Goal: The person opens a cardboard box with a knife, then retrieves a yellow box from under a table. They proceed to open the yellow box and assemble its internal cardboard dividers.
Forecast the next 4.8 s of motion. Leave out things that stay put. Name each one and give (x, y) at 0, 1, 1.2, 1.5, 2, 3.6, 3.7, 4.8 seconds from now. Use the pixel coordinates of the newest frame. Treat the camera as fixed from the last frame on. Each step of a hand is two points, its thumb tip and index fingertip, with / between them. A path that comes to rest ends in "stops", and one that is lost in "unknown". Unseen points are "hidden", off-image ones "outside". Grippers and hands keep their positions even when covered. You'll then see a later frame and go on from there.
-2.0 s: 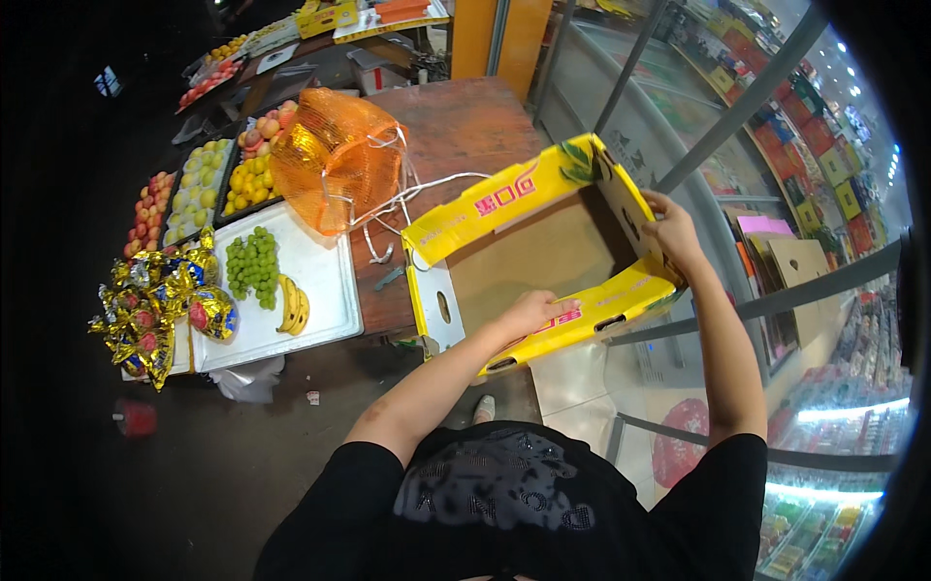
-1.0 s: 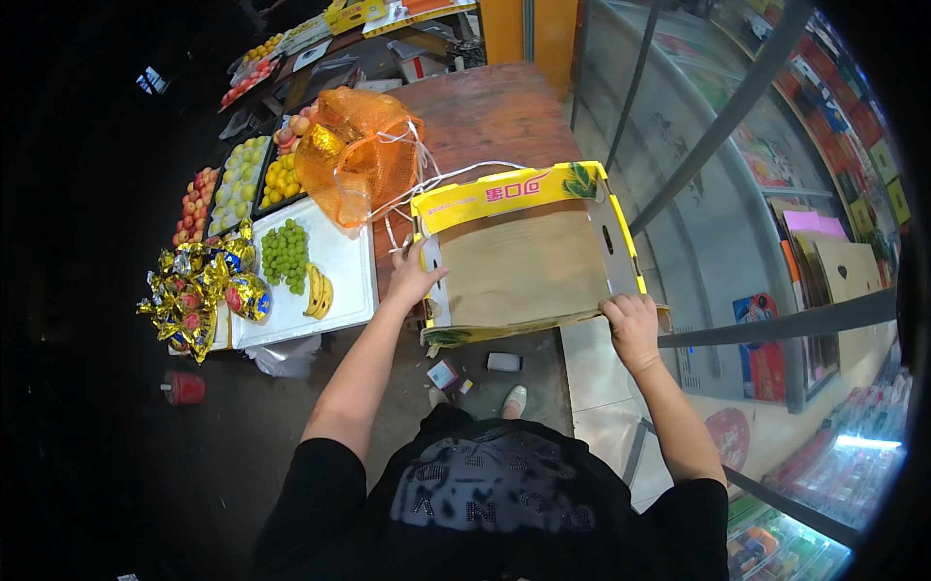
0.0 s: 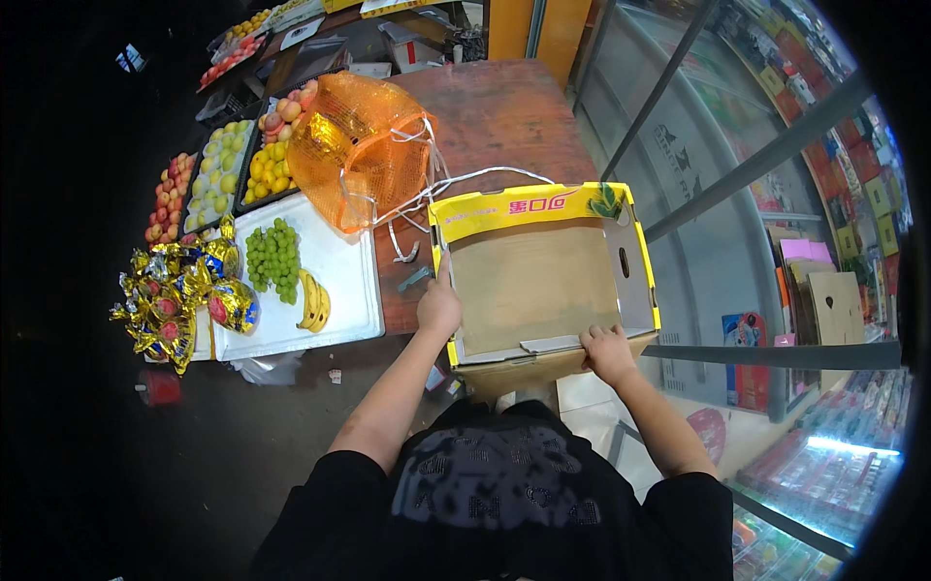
yellow cardboard fruit box: (541, 283) (539, 278) (543, 274) (535, 262) (534, 262) (533, 267) (534, 267) (539, 263)
left hand: (450, 292)/(444, 252) (447, 297)/(441, 263) (447, 296)/(440, 262) (447, 296)/(442, 261) (448, 291)/(428, 262) (442, 288)/(423, 270) stops
right hand: (588, 364)/(588, 345) (532, 223)/(526, 222) (535, 205)/(531, 209) (516, 159)/(521, 147) (514, 168)/(514, 162) (444, 307)/(452, 279) (444, 307)/(453, 279) (468, 303)/(454, 303)

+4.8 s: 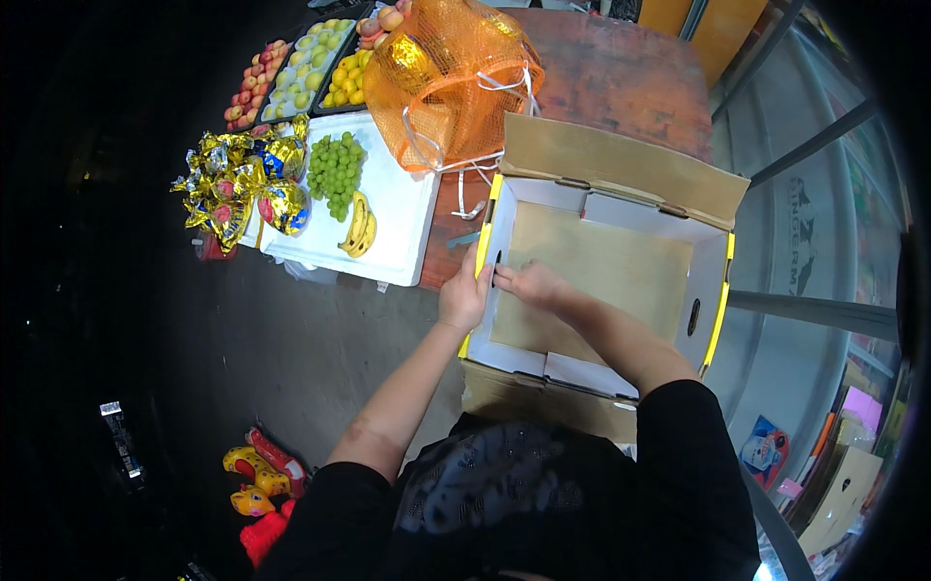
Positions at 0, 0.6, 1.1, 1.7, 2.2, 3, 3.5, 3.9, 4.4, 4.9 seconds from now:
left hand: (487, 269)/(474, 241) (486, 268)/(471, 245) (487, 268)/(472, 241) (531, 218)/(507, 168) (549, 188)/(515, 154) (534, 201)/(516, 152) stops
right hand: (512, 287)/(498, 280) (508, 285)/(499, 284) (509, 287)/(506, 286) (515, 292)/(507, 282) (507, 291)/(506, 286) (642, 318)/(650, 309) (672, 318)/(705, 318) (659, 241)/(668, 211) (656, 243)/(669, 216) (656, 245)/(657, 234)

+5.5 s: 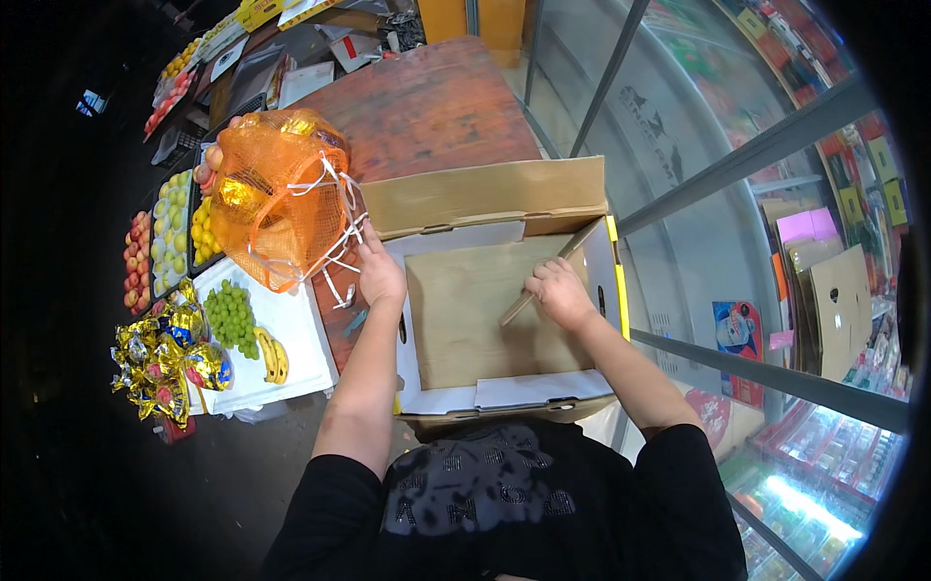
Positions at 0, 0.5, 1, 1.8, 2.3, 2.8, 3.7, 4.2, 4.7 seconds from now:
left hand: (379, 259)/(364, 220) (433, 270)/(427, 242) (565, 294)/(562, 291) (593, 308)/(580, 294) (591, 306)/(580, 290) (589, 319)/(585, 301) (448, 311)/(434, 287) (392, 299)/(381, 263) (397, 281)/(393, 248)
right hand: (539, 291)/(537, 292) (602, 262)/(614, 242) (609, 287)/(614, 286) (601, 301)/(598, 285) (597, 293)/(600, 275) (598, 298)/(602, 278) (604, 296)/(602, 294) (611, 293)/(607, 291) (608, 287)/(607, 286)

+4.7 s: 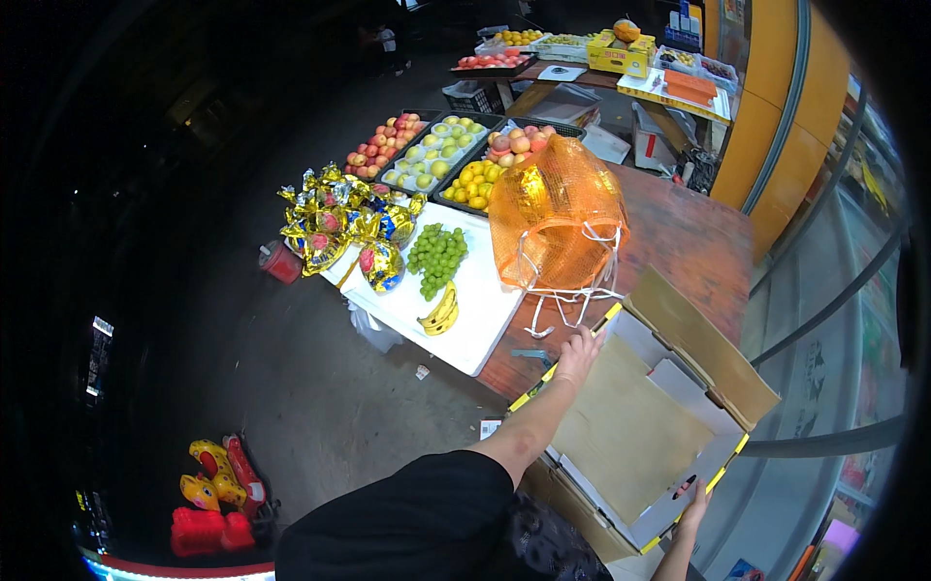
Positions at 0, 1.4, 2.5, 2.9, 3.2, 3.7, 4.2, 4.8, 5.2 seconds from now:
left hand: (582, 352)/(601, 328) (566, 361)/(592, 335) (582, 356)/(582, 332) (586, 358)/(586, 357) (587, 357)/(588, 355) (592, 354)/(588, 353) (602, 341)/(592, 353) stops
right hand: (702, 478)/(700, 478) (556, 379)/(548, 375) (629, 329)/(632, 316) (628, 324)/(631, 315) (624, 327)/(629, 313) (623, 325)/(627, 320) (633, 334)/(631, 332) (644, 362)/(649, 360) (618, 385)/(624, 391)

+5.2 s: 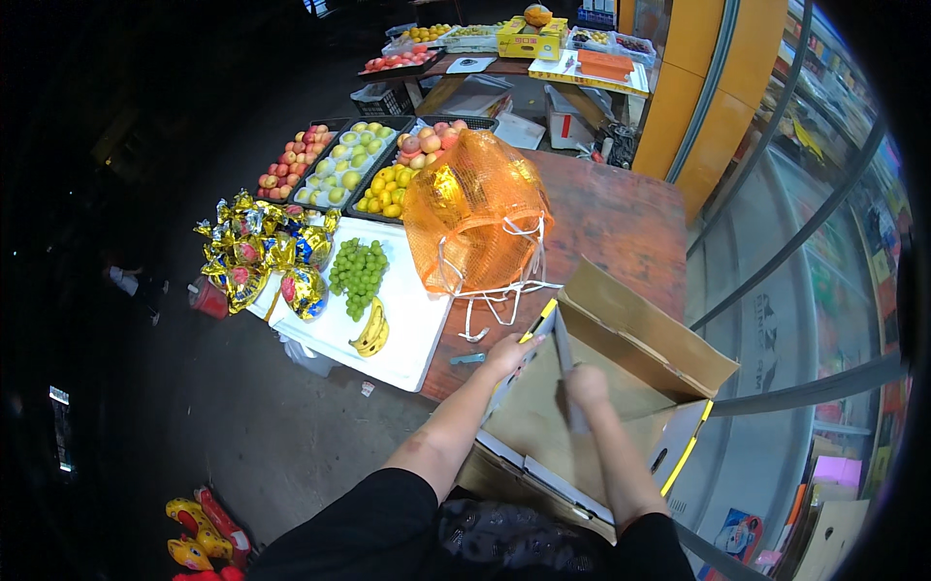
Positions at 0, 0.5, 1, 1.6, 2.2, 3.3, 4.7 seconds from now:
right hand: (565, 375)/(572, 380) (552, 383)/(551, 388) (564, 381)/(561, 384) (611, 352)/(612, 347) (580, 369)/(575, 384) (572, 338)/(558, 344) (572, 351)/(554, 351)

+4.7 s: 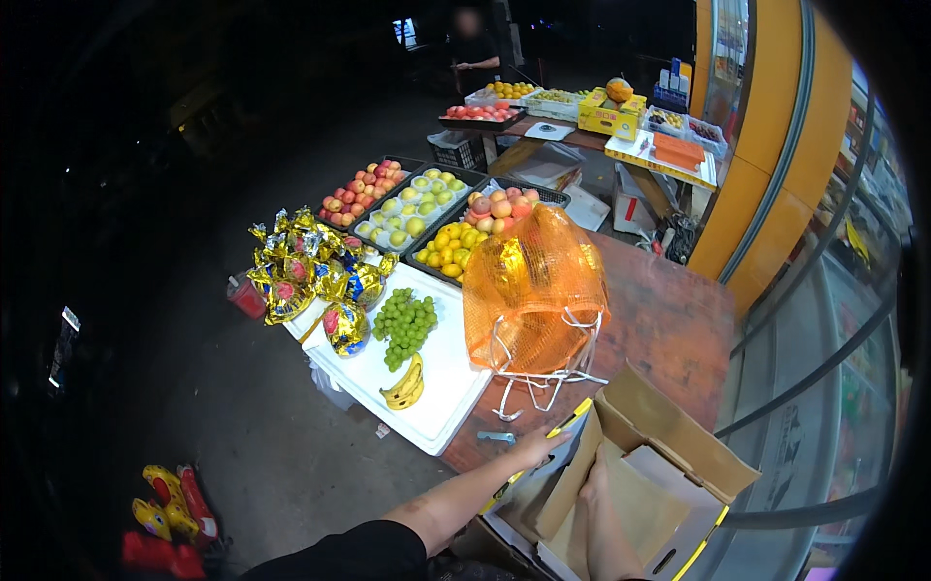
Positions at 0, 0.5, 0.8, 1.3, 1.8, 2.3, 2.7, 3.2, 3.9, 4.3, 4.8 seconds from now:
yellow cardboard fruit box: (614, 497) (614, 498) (619, 498) (616, 495) (615, 496) (617, 503) (615, 515) (600, 520) (597, 511) (600, 516) (609, 521)
left hand: (573, 434)/(558, 436) (569, 432)/(553, 436) (567, 433)/(552, 434) (570, 437)/(554, 437) (565, 438)/(552, 435) (570, 441)/(561, 432) (569, 425)/(570, 431) (502, 465)/(516, 448) (415, 479)/(432, 473) (479, 477)/(492, 432) (536, 483)/(530, 424)
right hand: (604, 446)/(586, 442) (609, 452)/(584, 445) (607, 450)/(586, 442) (590, 471)/(557, 464) (588, 469)/(560, 460) (607, 475)/(587, 470) (599, 493)/(586, 490) (578, 464)/(586, 469) (570, 459)/(578, 466) (544, 456)/(556, 460) (544, 556)/(558, 550)

